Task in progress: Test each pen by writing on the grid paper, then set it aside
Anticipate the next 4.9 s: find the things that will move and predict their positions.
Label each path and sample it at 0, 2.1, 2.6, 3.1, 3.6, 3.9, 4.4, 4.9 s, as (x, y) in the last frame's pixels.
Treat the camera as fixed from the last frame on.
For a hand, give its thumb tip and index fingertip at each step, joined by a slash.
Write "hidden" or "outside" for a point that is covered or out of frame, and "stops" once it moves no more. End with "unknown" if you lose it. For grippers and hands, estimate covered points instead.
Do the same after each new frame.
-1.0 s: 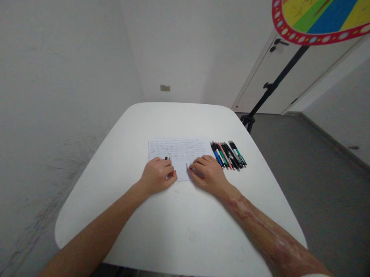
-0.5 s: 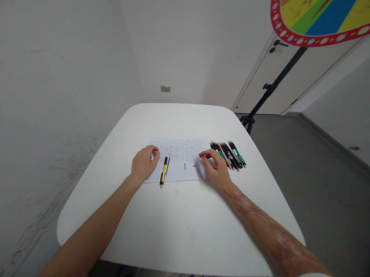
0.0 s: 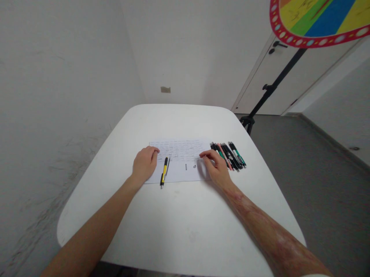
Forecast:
thin ink refill: (168, 165) hidden (175, 164) (182, 167) (184, 167) (184, 166) (184, 168) (185, 170)
right hand: (204, 157)/(200, 157) (188, 174)/(182, 171) (190, 170)/(188, 169) (195, 164)/(191, 163) (194, 166)/(191, 165) (194, 165)/(192, 165) (192, 167)/(189, 167) (193, 168)/(191, 169)

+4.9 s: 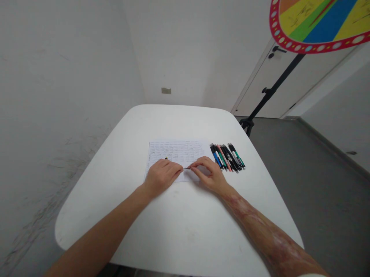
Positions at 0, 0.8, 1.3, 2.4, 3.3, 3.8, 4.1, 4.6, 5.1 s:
yellow and black pen: (166, 159) (169, 169) (172, 165) (175, 165) (175, 165) (180, 169) (179, 170) (180, 169) (177, 166)
thin ink refill: (186, 168) (195, 159) (199, 158) (199, 157) (197, 159) (193, 166) (193, 166) (193, 165) (191, 160)
left hand: (181, 170)/(181, 170) (171, 169)/(168, 169) (174, 167)/(172, 166) (174, 168)/(174, 167) (174, 167)/(173, 167) (179, 171)/(177, 171) (179, 170)/(177, 171) (180, 170)/(178, 170) (177, 168)/(175, 167)
right hand: (192, 168)/(191, 169) (209, 153)/(208, 155) (214, 152)/(213, 156) (213, 152)/(212, 156) (212, 152)/(210, 156) (195, 163)/(194, 166) (196, 163)/(195, 167) (194, 165)/(195, 168) (196, 166)/(195, 162)

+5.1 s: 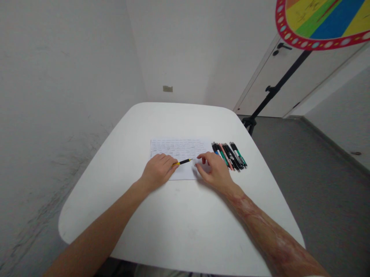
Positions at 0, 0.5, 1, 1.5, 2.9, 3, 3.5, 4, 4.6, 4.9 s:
yellow and black pen: (178, 164) (178, 164) (181, 167) (183, 169) (189, 164) (188, 163) (194, 160) (230, 138) (228, 142) (229, 142)
metal pen tip cone: hidden (196, 160) (193, 164) (196, 167) hidden hidden hidden (210, 152) (208, 155) (208, 155)
right hand: (197, 165)/(197, 161) (197, 161)/(196, 160) (194, 166)/(193, 164) (196, 166)/(199, 173) (203, 158)/(208, 170) (203, 157)/(205, 167) (197, 164)/(189, 159) (247, 124)/(231, 145) (244, 127)/(231, 148) (243, 127)/(231, 147)

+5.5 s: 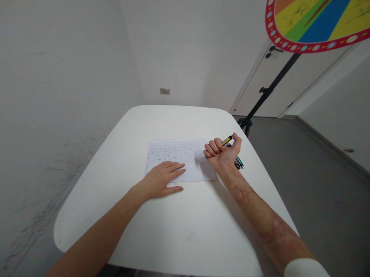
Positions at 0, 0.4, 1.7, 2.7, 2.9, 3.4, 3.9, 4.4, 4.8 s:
yellow and black pen: (224, 143) (226, 142) (210, 164) stops
right hand: (232, 130)/(225, 149) (217, 131)/(220, 147) (200, 160)/(203, 165) stops

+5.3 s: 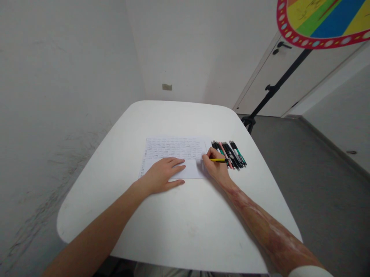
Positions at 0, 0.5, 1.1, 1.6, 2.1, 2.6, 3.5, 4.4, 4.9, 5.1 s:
yellow and black pen: (215, 159) (215, 160) (200, 156) (202, 156) (210, 150) (213, 154) hidden (213, 153) stops
metal pen tip cone: (201, 159) (201, 159) (197, 142) (194, 143) (208, 134) (209, 141) hidden (210, 141) stops
sheet of grid paper: (177, 158) (177, 158) (177, 158) (177, 158) (177, 158) (177, 158) (179, 157) (187, 153) stops
left hand: (184, 182)/(187, 169) (184, 182)/(187, 169) (183, 181)/(186, 169) (183, 181)/(186, 170) (183, 181)/(185, 169) (183, 181)/(186, 169) (184, 183)/(188, 162) (173, 188)/(170, 162) stops
right hand: (204, 156)/(209, 161) (204, 156)/(208, 161) (195, 168)/(196, 144) (200, 167)/(195, 145) (206, 162)/(204, 140) (211, 157)/(207, 151) (202, 161)/(197, 148) unknown

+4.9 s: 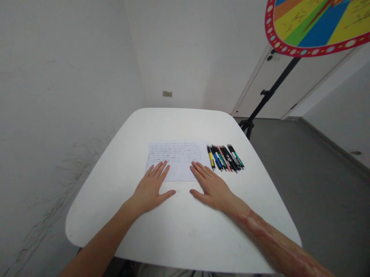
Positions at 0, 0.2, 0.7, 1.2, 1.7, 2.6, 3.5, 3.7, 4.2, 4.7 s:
yellow and black pen: (211, 157) (211, 157) (211, 157) (213, 156) (219, 156) (222, 148) (148, 152) (149, 153) (149, 155) (147, 156)
bunch of assorted pens: (227, 158) (227, 158) (227, 158) (223, 152) (221, 150) (225, 148) (144, 151) (144, 150) (145, 157) (144, 158)
left hand: (174, 191)/(171, 166) (174, 191)/(171, 166) (173, 186)/(171, 165) (174, 186)/(170, 167) (174, 186)/(169, 166) (189, 185)/(185, 165) (143, 159)/(144, 152) (144, 162)/(143, 153) (148, 168)/(150, 154) (147, 167)/(148, 154)
right hand: (191, 191)/(189, 165) (191, 190)/(189, 166) (212, 160)/(231, 143) (213, 160)/(222, 147) (220, 160)/(223, 150) (213, 147)/(217, 141) (137, 155)/(143, 139) (140, 155)/(151, 140) (153, 173)/(147, 158) (150, 178)/(147, 161)

